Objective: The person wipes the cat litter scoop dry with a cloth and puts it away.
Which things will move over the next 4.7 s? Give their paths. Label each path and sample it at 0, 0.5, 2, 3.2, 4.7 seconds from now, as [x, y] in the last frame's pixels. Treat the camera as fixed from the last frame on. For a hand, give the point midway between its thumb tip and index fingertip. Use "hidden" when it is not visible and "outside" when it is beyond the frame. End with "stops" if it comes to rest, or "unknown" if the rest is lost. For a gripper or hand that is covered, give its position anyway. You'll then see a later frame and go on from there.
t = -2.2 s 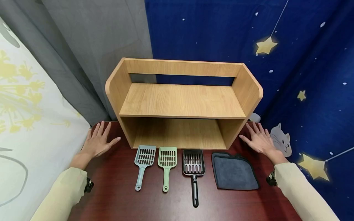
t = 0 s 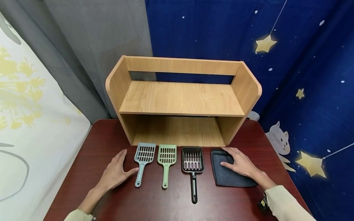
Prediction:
light blue litter scoop: [144, 158] [144, 158] [142, 158] [146, 154] [180, 149]
dark gray cloth: [231, 171] [231, 171] [235, 169] [227, 163] [198, 153]
left hand: [128, 160] [135, 163] [129, 162] [132, 159] [173, 151]
right hand: [219, 156] [215, 154] [222, 150] [229, 146] [186, 141]

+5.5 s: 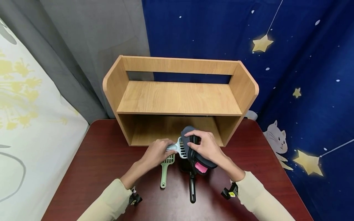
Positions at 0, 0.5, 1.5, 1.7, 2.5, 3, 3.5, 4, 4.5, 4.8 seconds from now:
light blue litter scoop: [180, 147] [182, 148] [189, 153] [191, 154] [189, 155] [185, 153] [181, 148] [185, 146] [191, 148] [183, 146]
dark gray cloth: [197, 152] [201, 153] [199, 138] [196, 137] [193, 138] [200, 140] [208, 141] [206, 140] [188, 134] [205, 141]
left hand: [173, 149] [173, 150] [176, 153] [178, 154] [175, 154] [171, 153] [166, 151] [170, 148] [177, 149] [168, 148]
right hand: [183, 141] [190, 142] [202, 131] [198, 130] [194, 131] [199, 133] [213, 127] [209, 126] [198, 127] [208, 127]

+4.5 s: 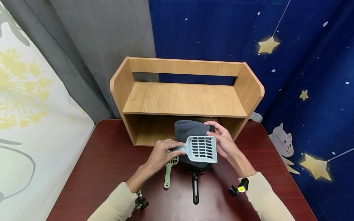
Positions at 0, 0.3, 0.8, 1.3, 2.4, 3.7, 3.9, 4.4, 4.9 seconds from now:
light blue litter scoop: [195, 149] [187, 147] [195, 149] [190, 147] [179, 139] [181, 139] [182, 137] [181, 140] [178, 136]
dark gray cloth: [192, 135] [209, 142] [191, 135] [204, 137] [209, 144] [200, 147] [194, 151] [204, 148] [208, 148]
left hand: [181, 150] [173, 148] [180, 150] [175, 149] [165, 146] [171, 146] [172, 145] [169, 147] [163, 142]
right hand: [203, 128] [212, 128] [201, 129] [208, 130] [212, 136] [196, 146] [188, 152] [205, 140] [212, 137]

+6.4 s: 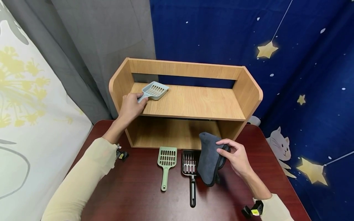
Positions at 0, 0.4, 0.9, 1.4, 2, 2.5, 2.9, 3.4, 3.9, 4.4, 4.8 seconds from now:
light green litter scoop: [167, 163] [167, 163] [167, 163] [167, 163] [167, 163] [167, 163] [167, 163] [167, 163] [168, 161] [164, 160] [159, 161]
dark gray cloth: [210, 158] [209, 158] [207, 158] [210, 156] [218, 152] [224, 154] [224, 155] [223, 158] stops
left hand: [142, 95] [147, 98] [151, 100] [146, 97] [146, 118] [151, 142] [152, 155] [158, 163] [161, 163] [154, 165] [149, 169]
right hand: [214, 148] [212, 148] [210, 148] [213, 145] [222, 143] [226, 145] [226, 147] [224, 149] stops

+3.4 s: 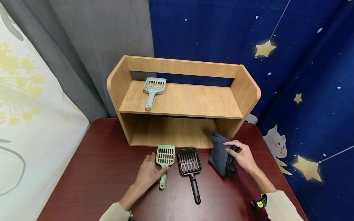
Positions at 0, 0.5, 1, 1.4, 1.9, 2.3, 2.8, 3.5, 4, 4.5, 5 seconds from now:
light green litter scoop: [165, 161] [166, 160] [162, 159] [158, 159] [158, 160] [164, 158] [178, 158] [193, 159] [182, 155] [190, 161] [178, 152]
dark gray cloth: [221, 156] [222, 156] [222, 156] [222, 156] [222, 157] [221, 151] [212, 143] [191, 140] [204, 143] [189, 140] [206, 146]
left hand: [157, 161] [159, 162] [152, 164] [147, 167] [146, 165] [151, 162] [164, 158] [180, 158] [170, 155] [178, 159] [165, 153]
right hand: [222, 147] [222, 148] [223, 148] [224, 148] [225, 147] [224, 145] [216, 139] [197, 138] [206, 138] [194, 137] [207, 137]

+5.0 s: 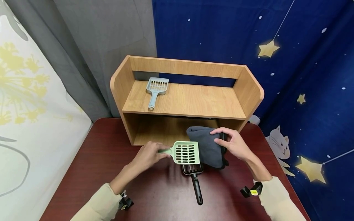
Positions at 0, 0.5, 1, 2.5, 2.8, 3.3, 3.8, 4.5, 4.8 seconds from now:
light green litter scoop: [181, 152] [183, 151] [182, 149] [187, 147] [187, 147] [190, 147] [200, 151] [196, 151] [203, 153]
dark gray cloth: [209, 146] [205, 150] [197, 153] [209, 149] [211, 146] [212, 143] [196, 136] [208, 136] [197, 136]
left hand: [168, 153] [171, 152] [177, 151] [176, 149] [173, 149] [174, 149] [185, 152] [182, 152] [188, 153]
right hand: [209, 137] [199, 137] [187, 144] [202, 140] [208, 136] [216, 134] [207, 134] [217, 132] [208, 133]

